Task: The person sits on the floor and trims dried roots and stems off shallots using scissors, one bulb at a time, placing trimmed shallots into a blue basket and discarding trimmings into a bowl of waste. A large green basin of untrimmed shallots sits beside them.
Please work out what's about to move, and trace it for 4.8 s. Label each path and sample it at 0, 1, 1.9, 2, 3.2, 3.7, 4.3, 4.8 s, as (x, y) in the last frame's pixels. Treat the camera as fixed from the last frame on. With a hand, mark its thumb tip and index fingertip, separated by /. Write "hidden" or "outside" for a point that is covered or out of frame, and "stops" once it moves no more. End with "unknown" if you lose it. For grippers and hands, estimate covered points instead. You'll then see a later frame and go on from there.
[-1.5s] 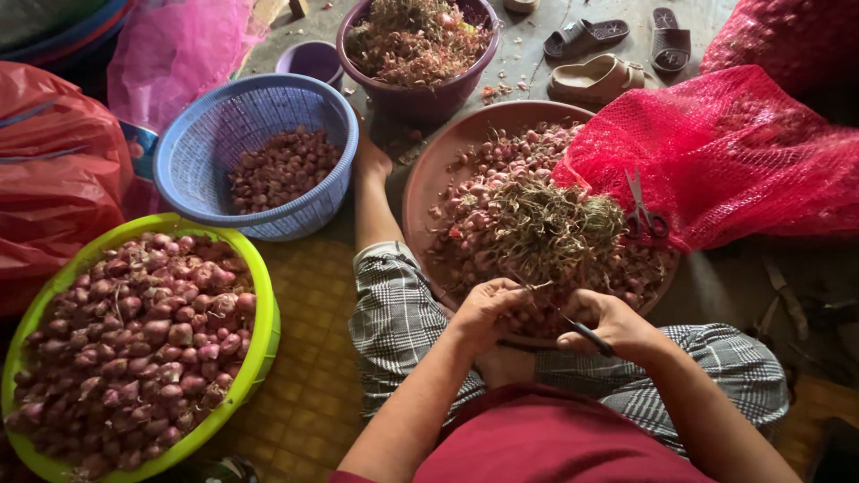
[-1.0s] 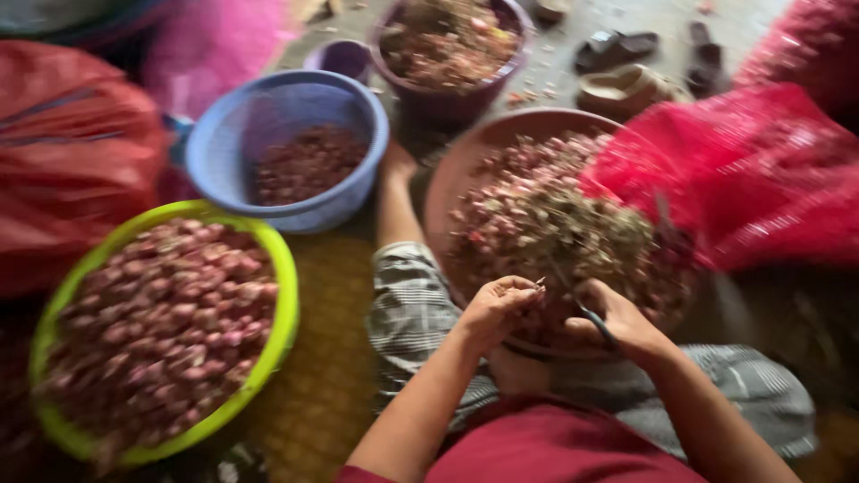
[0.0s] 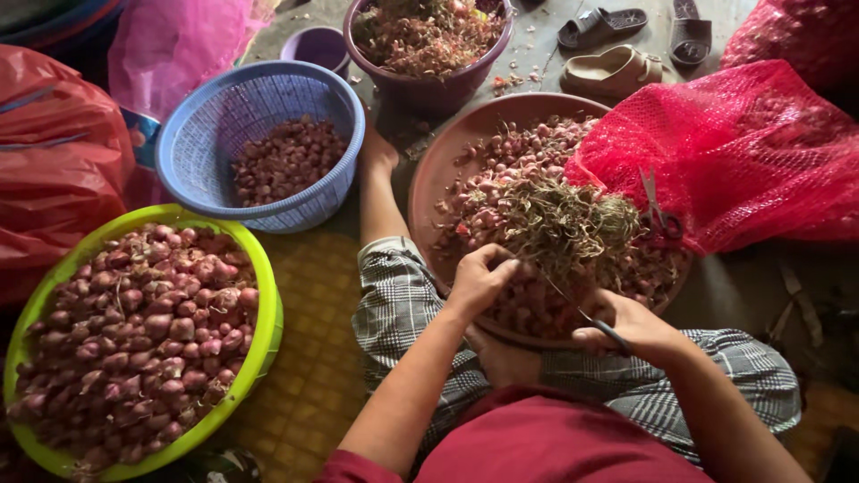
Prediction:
dark-handled scissors: (592, 323) (576, 303) (663, 245) (638, 215) (588, 285) (558, 267) stops
left hand: (518, 265)/(513, 260) (536, 272)/(520, 268) (522, 260)/(522, 243) (541, 261)/(534, 238) (527, 239)/(522, 217) (530, 242)/(518, 239) (528, 248)/(516, 235) (530, 253)/(516, 240)
right hand: (575, 330)/(578, 313) (556, 312)/(556, 290) (624, 253)/(646, 231) (605, 225)/(642, 202) (587, 300)/(589, 285) (549, 276)/(553, 272) stops

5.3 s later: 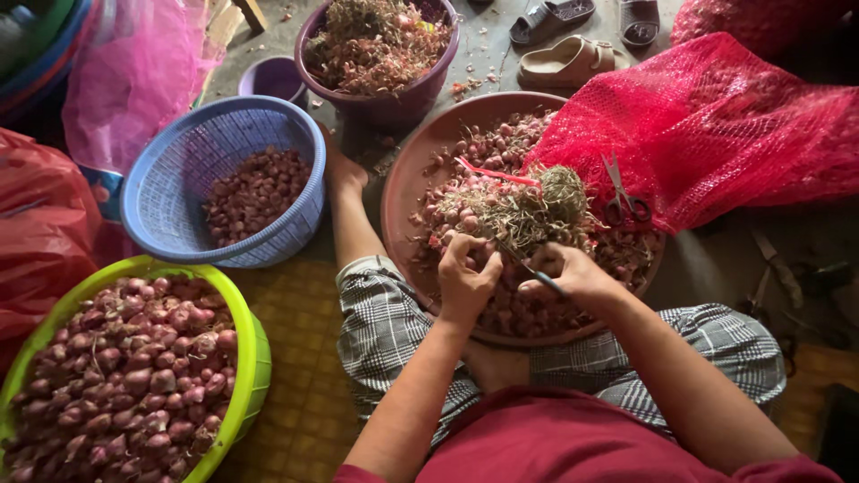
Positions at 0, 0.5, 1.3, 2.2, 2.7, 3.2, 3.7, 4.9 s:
dark-handled scissors: (536, 274) (539, 278) (566, 296) (548, 313) (542, 302) (542, 288) (538, 286) (521, 300)
small red shallot: hidden hidden (495, 269) (486, 272) (488, 270) (487, 264) (486, 264) (477, 284)
left hand: (501, 255)/(486, 247) (486, 251)/(480, 244) (510, 265)/(497, 254) (493, 278)/(487, 264) (497, 283)/(487, 261) (492, 275)/(486, 254) (505, 272)/(493, 258) (469, 276)/(461, 273)
right hand: (524, 288)/(532, 272) (527, 291)/(534, 270) (557, 314)/(565, 297) (540, 338)/(546, 311) (533, 323)/(533, 300) (532, 310)/(539, 285) (526, 303)/(535, 282) (511, 318)/(524, 293)

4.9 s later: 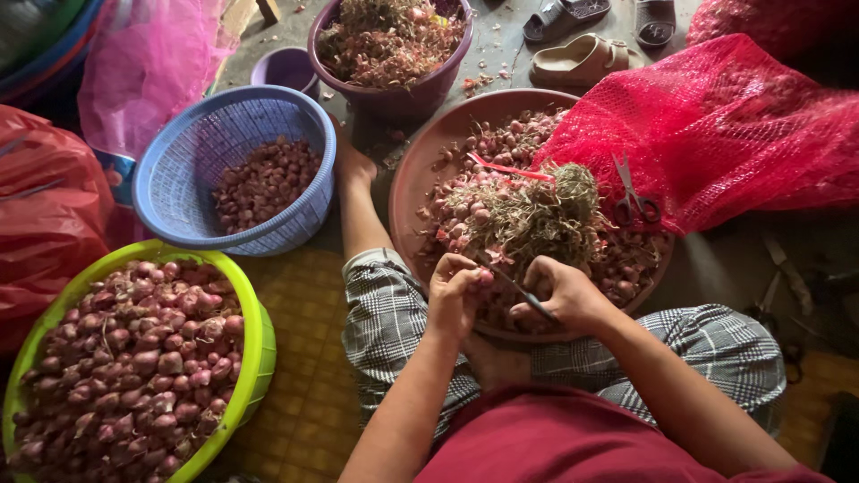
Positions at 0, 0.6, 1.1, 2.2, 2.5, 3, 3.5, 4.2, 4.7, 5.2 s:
dark-handled scissors: (526, 295) (577, 300) (580, 320) (554, 309) (542, 313) (554, 277) (550, 276) (549, 274) (551, 275) (563, 283)
small red shallot: hidden hidden hidden hidden hidden hidden hidden (491, 231) (506, 241) (481, 234)
left hand: (475, 270)/(468, 267) (510, 273)/(504, 262) (513, 291)/(493, 279) (472, 284)/(472, 274) (492, 287)/(485, 270) (493, 224)/(493, 203) (494, 214)/(488, 208) (505, 235)/(497, 219) (516, 245)/(501, 236) (499, 227)/(488, 232)
right hand: (516, 313)/(529, 289) (565, 317)/(570, 295) (570, 340)/(572, 312) (541, 325)/(539, 300) (536, 334)/(532, 308) (543, 292)/(545, 272) (535, 286)/(541, 273) (537, 289)/(548, 275) (536, 290)/(549, 272) (551, 296)/(559, 282)

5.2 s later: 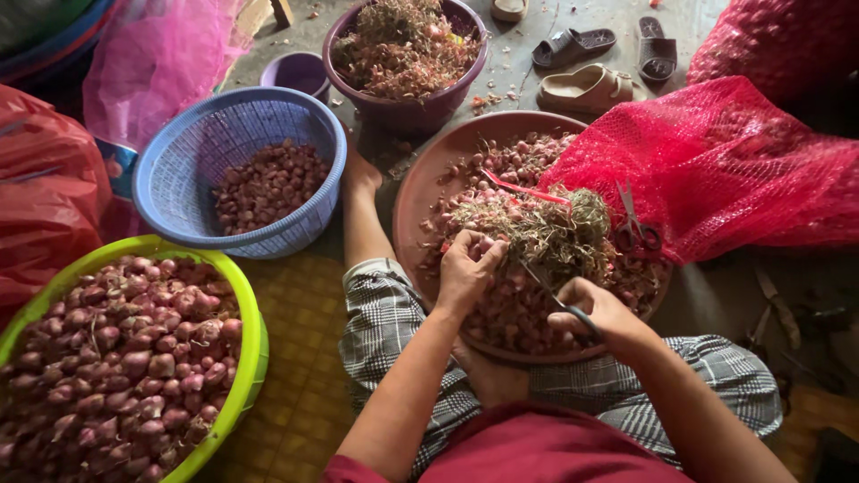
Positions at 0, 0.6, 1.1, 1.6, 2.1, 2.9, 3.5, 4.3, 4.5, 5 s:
dark-handled scissors: (562, 305) (551, 293) (547, 288) (531, 286) (554, 298) (523, 300) (561, 335) (558, 322) (566, 333) (536, 320)
small red shallot: (485, 251) (486, 262) (494, 268) hidden hidden hidden hidden hidden hidden hidden
left hand: (503, 245)/(491, 249) (505, 261)/(495, 260) (502, 272)/(497, 262) (345, 170)/(330, 161) (482, 265)/(480, 250) (479, 271)/(478, 270) (491, 285)/(484, 282) (492, 290)/(484, 292) (504, 298)/(494, 282) (492, 302)/(486, 299)
right hand: (551, 316)/(557, 303) (535, 306)/(545, 292) (531, 299)/(540, 283) (517, 298)/(519, 274) (535, 307)/(543, 294) (506, 312)/(515, 296) (547, 348)/(546, 331) (542, 333)/(542, 309) (552, 347)/(551, 320) (520, 331)/(525, 310)

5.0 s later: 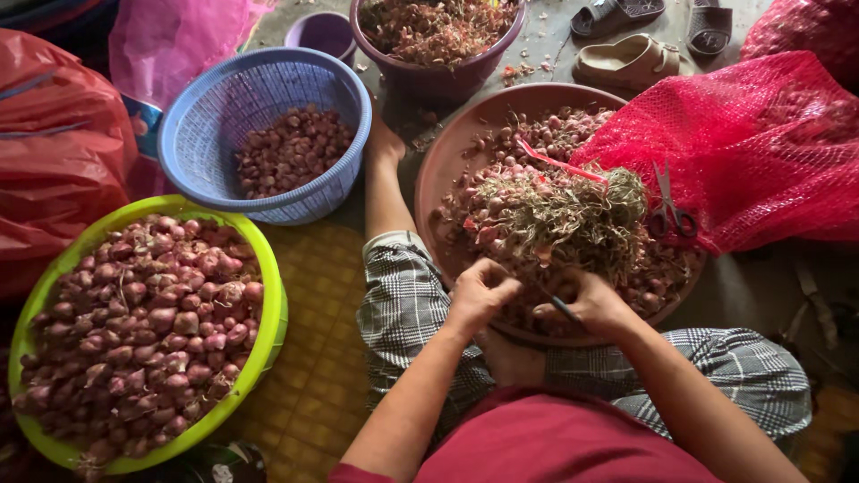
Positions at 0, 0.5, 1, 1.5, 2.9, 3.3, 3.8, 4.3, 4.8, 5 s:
dark-handled scissors: (556, 302) (567, 304) (544, 290) (569, 306) (609, 262) (607, 277) (612, 299) (597, 283) (632, 278) (627, 287)
left hand: (511, 281)/(505, 278) (507, 258)/(497, 247) (508, 269)/(501, 262) (508, 276)/(499, 258) (476, 175)/(482, 152) (553, 234)/(551, 223) (557, 244)/(547, 235) (549, 243)/(544, 234) (577, 203)/(577, 199) (564, 212)/(555, 202)
right hand: (538, 312)/(544, 292) (548, 315)/(547, 283) (524, 300)/(523, 277) (552, 320)/(552, 300) (580, 267)/(594, 243) (588, 284)/(594, 265) (601, 313)/(607, 305) (582, 288)/(589, 278) (615, 291)/(617, 277) (613, 300)/(612, 285)

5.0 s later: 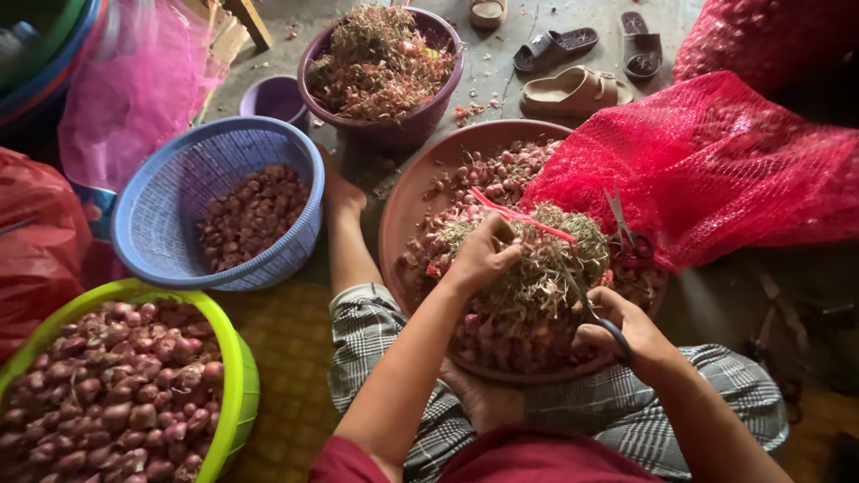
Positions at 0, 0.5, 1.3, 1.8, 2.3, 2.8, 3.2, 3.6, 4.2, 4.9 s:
dark-handled scissors: (592, 314) (564, 319) (564, 333) (565, 328) (563, 324) (619, 246) (620, 262) (620, 271) (575, 273) (569, 343)
red plastic tie strip: (523, 217) (523, 217) (523, 217) (523, 217) (523, 217) (528, 226) (544, 215) (510, 232) (550, 222) (493, 264)
left hand: (523, 245)/(514, 236) (507, 260)/(499, 251) (517, 287)/(505, 272) (519, 303)/(507, 292) (515, 305)/(505, 297) (560, 267)/(557, 251) (557, 281)/(551, 259) (548, 272)/(545, 265) (556, 266)/(547, 261) (525, 279)/(522, 277)
right hand: (580, 329)/(579, 312) (552, 335)/(556, 328) (542, 342)/(544, 318) (551, 343)/(560, 327) (550, 332)/(558, 314) (589, 256)/(620, 239) (590, 280)/(615, 257) (588, 296)/(612, 267) (565, 280)/(584, 254) (555, 357)/(562, 338)

